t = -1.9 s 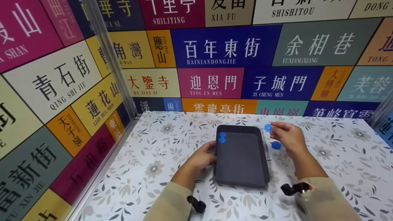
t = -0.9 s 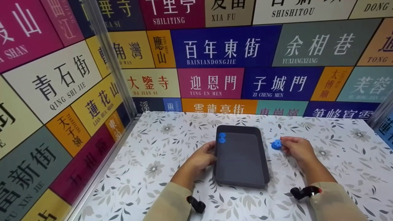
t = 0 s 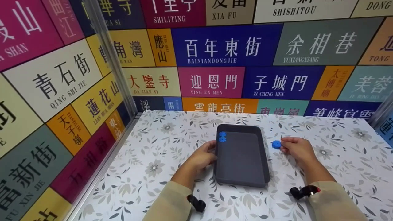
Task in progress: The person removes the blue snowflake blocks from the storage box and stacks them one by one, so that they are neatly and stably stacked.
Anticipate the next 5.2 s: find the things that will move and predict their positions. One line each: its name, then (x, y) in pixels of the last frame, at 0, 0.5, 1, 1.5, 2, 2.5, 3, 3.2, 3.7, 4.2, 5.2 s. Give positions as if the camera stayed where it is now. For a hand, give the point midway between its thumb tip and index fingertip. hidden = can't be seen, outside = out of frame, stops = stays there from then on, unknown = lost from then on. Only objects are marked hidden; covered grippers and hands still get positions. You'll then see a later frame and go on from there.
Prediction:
right hand: (284, 137) (284, 136) (274, 132) (262, 131) (245, 123) (234, 119) (234, 121) (231, 123) (227, 131) (226, 135) (227, 136)

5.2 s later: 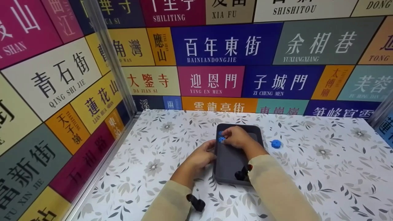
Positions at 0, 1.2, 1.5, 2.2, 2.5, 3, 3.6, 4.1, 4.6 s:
blue snowflake block: (222, 139) (225, 129) (228, 122) (256, 116) (268, 121) (279, 135) (277, 141) stops
right hand: (226, 136) (230, 123) (234, 115) (262, 111) (275, 116) (283, 130) (282, 135) stops

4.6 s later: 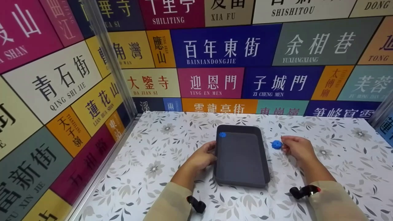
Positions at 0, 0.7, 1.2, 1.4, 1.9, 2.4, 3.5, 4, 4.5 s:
right hand: (285, 135) (267, 129) (250, 124) (241, 122) (235, 116) (232, 126) (227, 134) (227, 135) (229, 130)

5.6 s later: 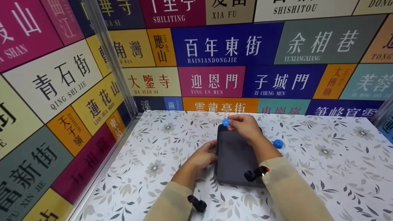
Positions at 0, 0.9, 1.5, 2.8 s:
blue snowflake block: (226, 122) (284, 129) (281, 140) (278, 143)
right hand: (233, 117) (288, 124) (287, 135) (288, 136)

